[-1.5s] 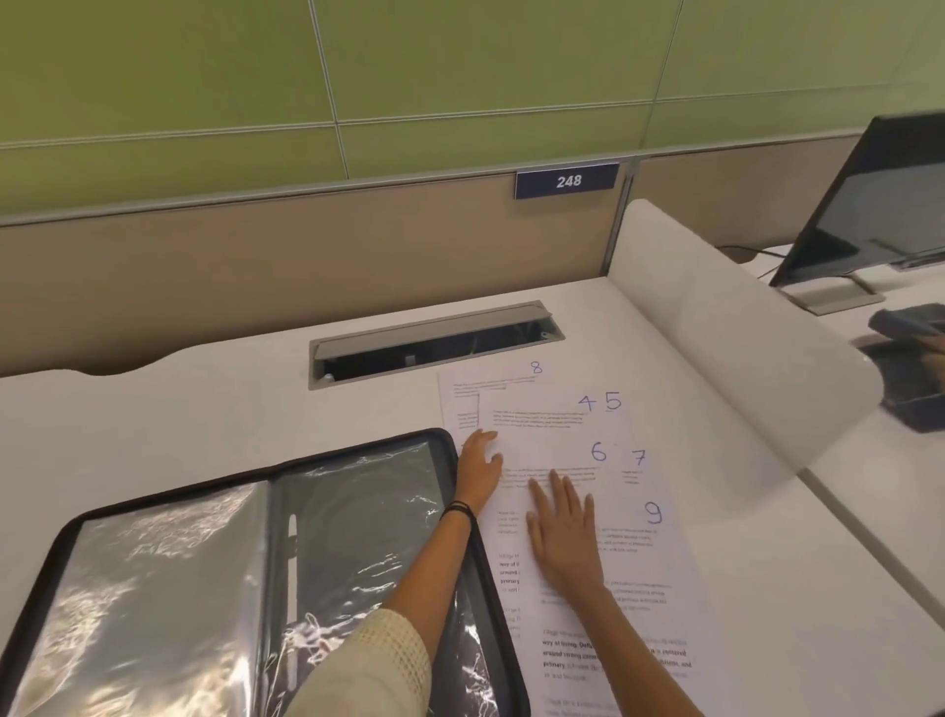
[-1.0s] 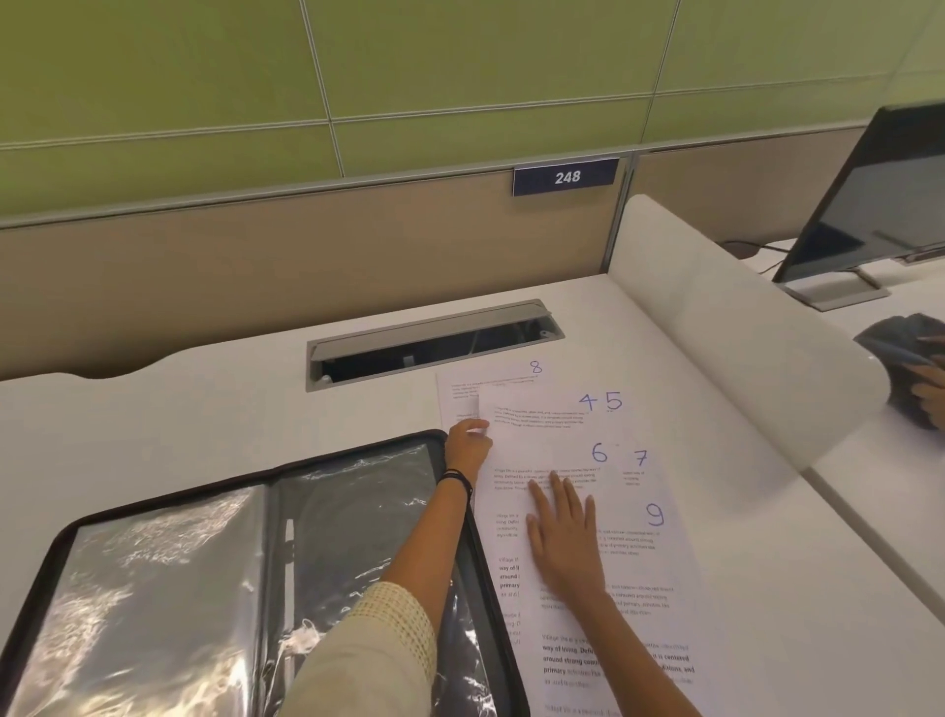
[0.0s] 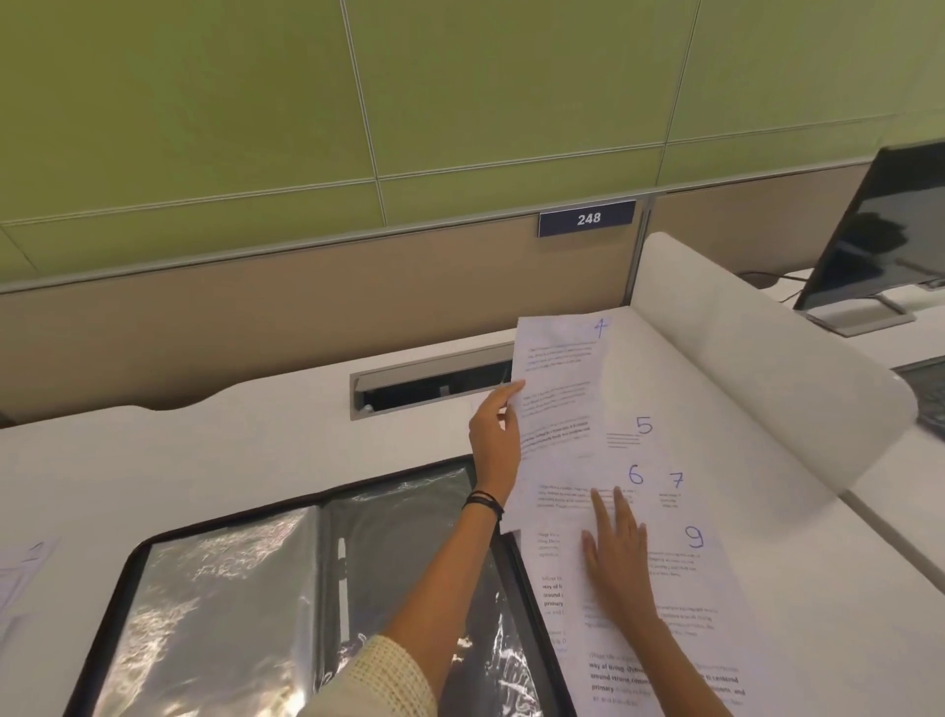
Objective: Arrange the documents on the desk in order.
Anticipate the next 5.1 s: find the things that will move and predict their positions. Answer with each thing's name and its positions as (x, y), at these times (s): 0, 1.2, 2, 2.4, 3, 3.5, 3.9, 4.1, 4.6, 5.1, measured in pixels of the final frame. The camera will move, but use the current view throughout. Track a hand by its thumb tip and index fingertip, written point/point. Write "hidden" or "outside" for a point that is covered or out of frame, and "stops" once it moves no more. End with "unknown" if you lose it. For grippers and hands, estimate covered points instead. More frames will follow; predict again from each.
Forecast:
printed sheet numbered 4: (558, 411) (394, 456) (243, 507) (153, 566) outside outside outside outside outside outside
left hand: (519, 401)/(523, 382) (299, 456)/(302, 423) (88, 610)/(39, 605) outside outside outside outside outside outside outside
right hand: (586, 530)/(594, 496) (455, 463)/(488, 431) (317, 504)/(323, 494) (234, 554)/(234, 557) (139, 699)/(121, 674) (142, 695)/(150, 656) (134, 701)/(139, 661) (131, 706)/(145, 655) (175, 705)/(157, 662) (229, 702)/(246, 623)

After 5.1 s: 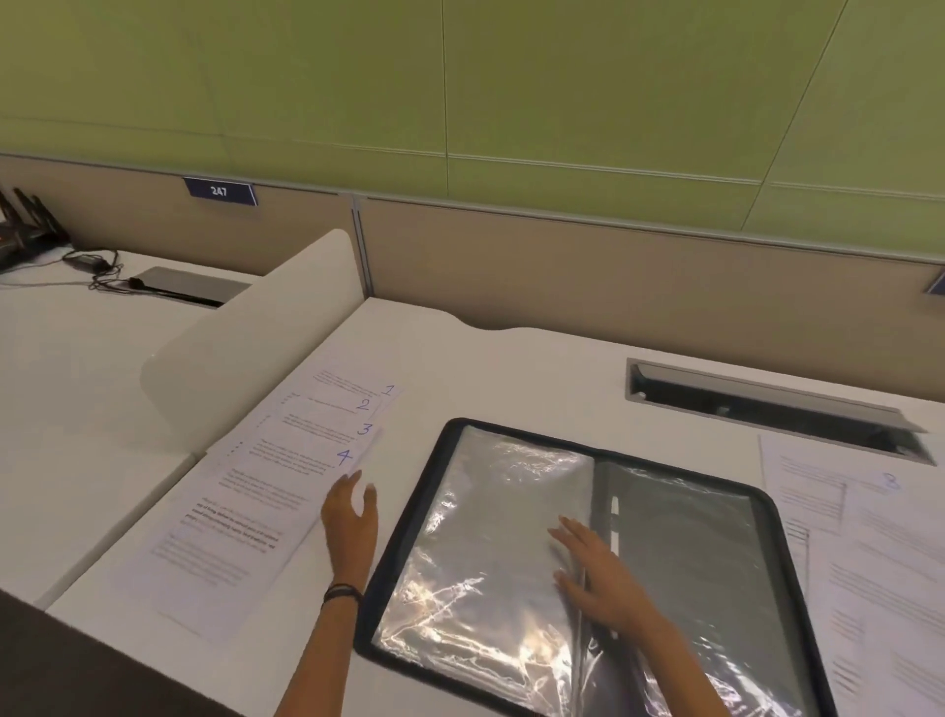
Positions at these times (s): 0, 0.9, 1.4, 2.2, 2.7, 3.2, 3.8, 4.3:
left hand: (376, 491)/(364, 475) (700, 557)/(702, 538) (834, 611)/(835, 584) (859, 607)/(820, 572) (853, 614)/(813, 577) (858, 619)/(822, 575) (906, 614)/(879, 600) (936, 599)/(889, 590)
right hand: (554, 575)/(548, 523) (804, 664)/(808, 622) (893, 714)/(900, 673) outside/(905, 692) outside/(902, 690) stops

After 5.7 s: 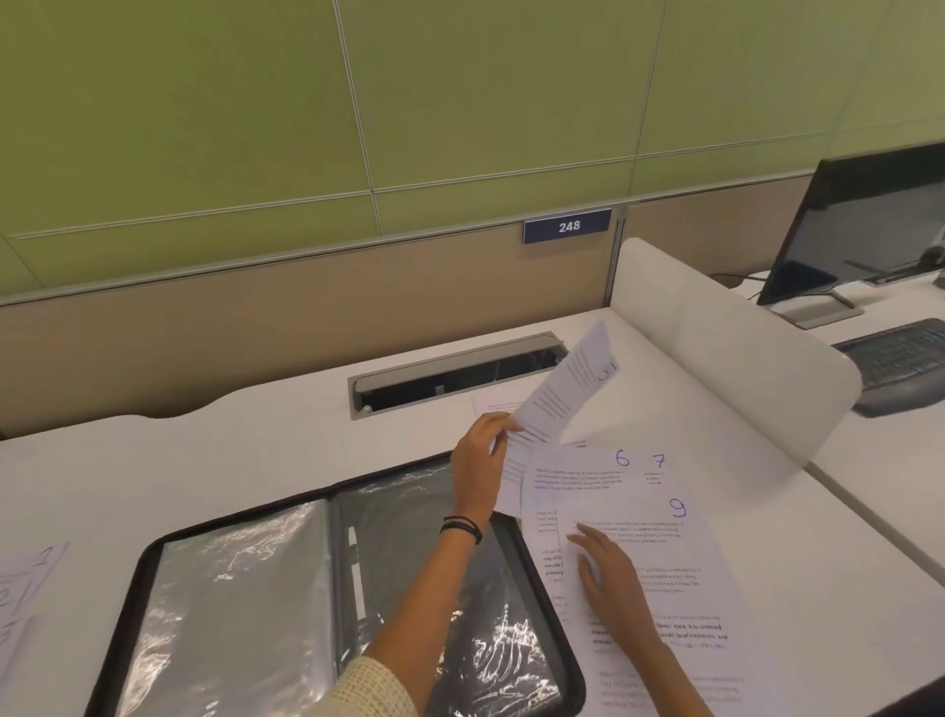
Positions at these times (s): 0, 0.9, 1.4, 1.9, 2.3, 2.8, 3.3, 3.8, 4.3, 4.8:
printed sheet numbered 5: (551, 414) (389, 444) (284, 518) (240, 536) (153, 599) outside outside outside outside outside
left hand: (509, 432)/(518, 430) (298, 465)/(297, 442) (147, 562)/(141, 543) (31, 666)/outside outside/(21, 706) outside outside outside outside outside
right hand: (579, 559)/(568, 539) (440, 498)/(444, 478) (353, 522)/(352, 522) (294, 544)/(295, 540) (227, 595)/(227, 603) (223, 669)/(211, 648) (232, 665)/(214, 649) (233, 665)/(216, 649) (212, 673)/(195, 655) (251, 637)/(255, 593)

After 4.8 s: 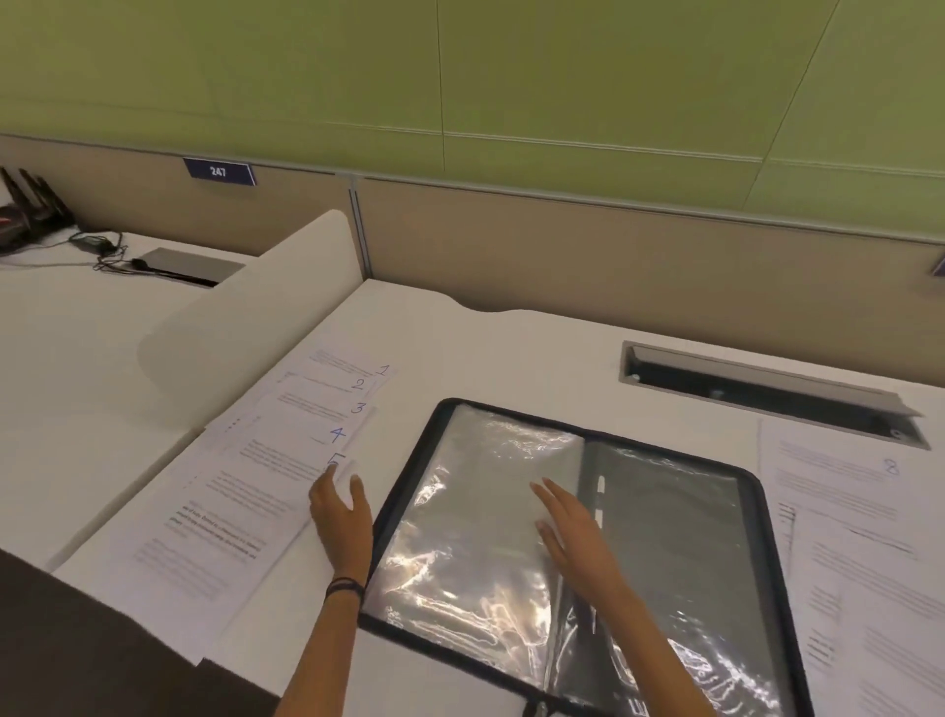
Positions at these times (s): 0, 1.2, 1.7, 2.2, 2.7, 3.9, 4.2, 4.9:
printed sheet numbered 6: (849, 569) (849, 569) (849, 569) (887, 589) outside (756, 476) (656, 479) (573, 432)
left hand: (358, 478)/(338, 464) (822, 596)/(807, 557) (821, 606)/(808, 580) (815, 585)/(818, 596) (899, 538)/(905, 545) (718, 422)/(710, 429) (604, 411)/(604, 418) (459, 467)/(439, 446)
right hand: (539, 518)/(532, 484) (874, 674)/(875, 643) (873, 686)/(867, 667) (878, 695)/(871, 666) (891, 679)/(885, 658) (856, 542)/(858, 525) (761, 517)/(755, 503) (654, 480)/(651, 478)

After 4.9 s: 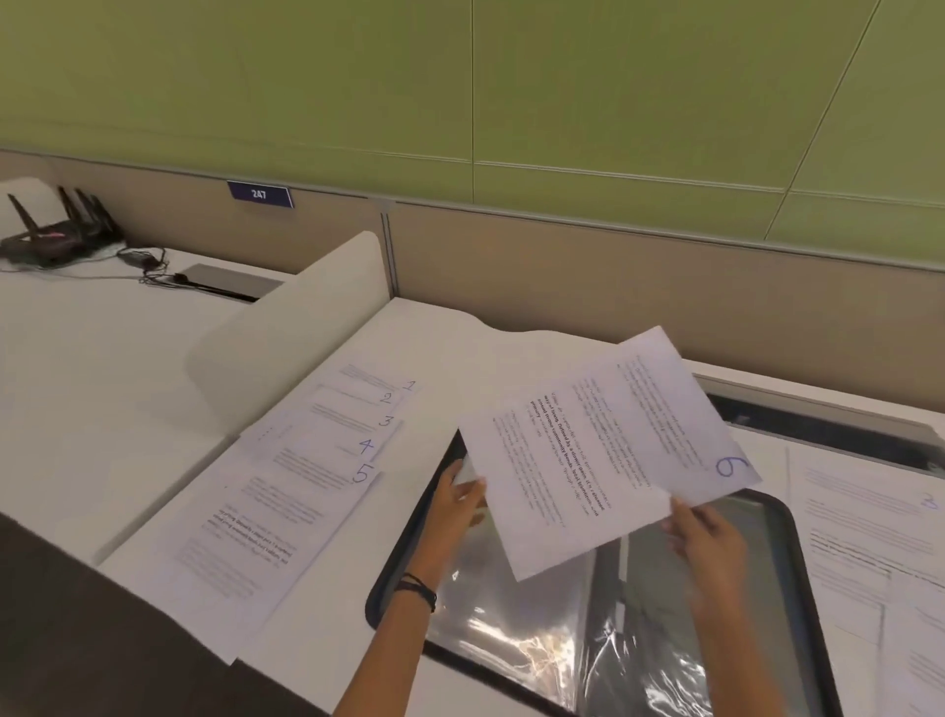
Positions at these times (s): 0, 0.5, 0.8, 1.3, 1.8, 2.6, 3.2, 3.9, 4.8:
printed sheet numbered 6: (594, 451) (474, 462) (363, 492) (236, 550) (217, 574) (231, 570) (239, 557) (251, 538) (406, 445)
left hand: (483, 481)/(463, 461) (394, 497)/(383, 474) (295, 548)/(283, 528) (160, 630)/(150, 619) (135, 656)/(122, 651) (297, 540)/(273, 527) (349, 528)/(325, 503) (331, 487)/(321, 485) (483, 400)/(481, 407)
right hand: (677, 500)/(674, 498) (569, 493)/(561, 494) (502, 534)/(496, 522) (505, 550)/(488, 541) (506, 550)/(488, 539) (572, 542)/(557, 523) (648, 575)/(635, 553) (640, 570)/(632, 548) (646, 551)/(645, 534)

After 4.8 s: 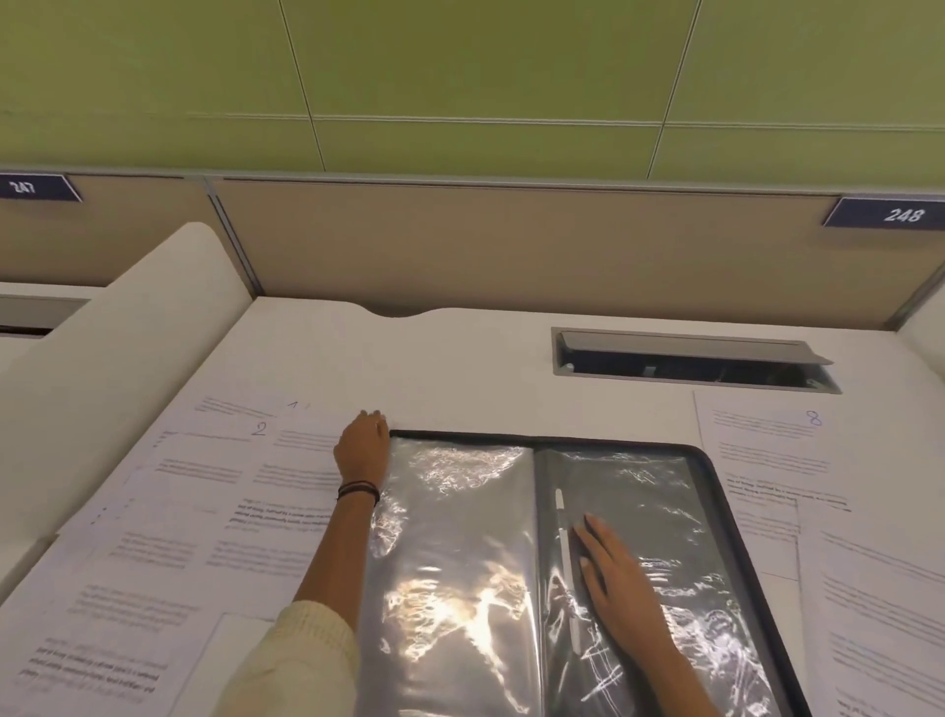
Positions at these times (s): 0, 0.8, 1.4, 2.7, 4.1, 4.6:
printed sheet numbered 6: (281, 510) (308, 491) (322, 499) (476, 506) stops
printed sheet numbered 7: (879, 532) (879, 532) (879, 532) (879, 532) outside outside
black folder with clear sleeves: (539, 577) (573, 577) (606, 583) stops
left hand: (379, 416)/(379, 422) (401, 463)/(371, 454) (418, 464)/(379, 457) (875, 589)/(868, 563) (913, 564)/(911, 551) outside
right hand: (582, 553)/(578, 525) (614, 560)/(606, 524) (651, 574)/(634, 536) (915, 686)/(908, 651) (907, 680)/(906, 641) (939, 684)/(940, 642)

